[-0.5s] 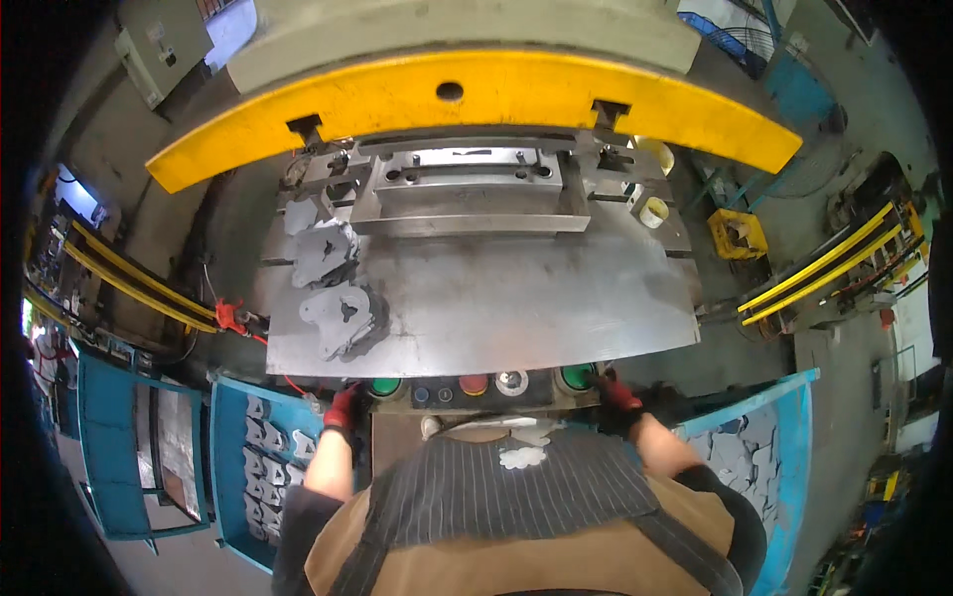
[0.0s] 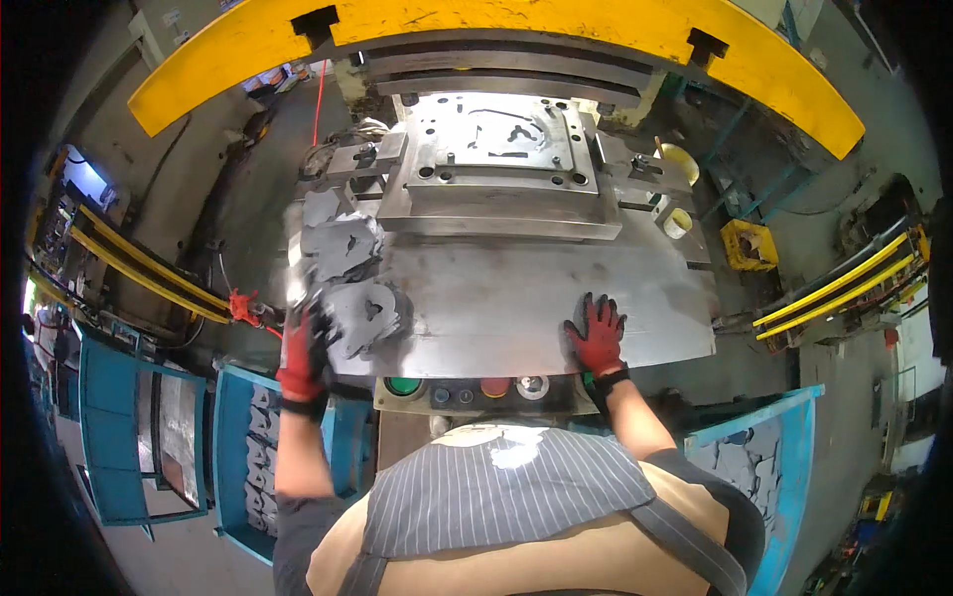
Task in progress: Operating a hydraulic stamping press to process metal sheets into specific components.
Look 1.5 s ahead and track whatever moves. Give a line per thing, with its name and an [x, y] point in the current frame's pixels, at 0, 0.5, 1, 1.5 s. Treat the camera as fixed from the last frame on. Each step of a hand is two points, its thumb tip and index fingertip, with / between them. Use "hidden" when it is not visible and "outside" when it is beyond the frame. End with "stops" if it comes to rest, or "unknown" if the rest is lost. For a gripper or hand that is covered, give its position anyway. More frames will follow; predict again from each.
metal gripping pliers: [298, 291] [496, 165] [424, 199] [355, 344]
flat gray metal plate with cutout: [499, 133] [511, 135] [450, 154] [362, 309]
left hand: [312, 316]/[315, 300] [502, 171]/[502, 173] [425, 233]/[432, 238] [367, 377]/[373, 358]

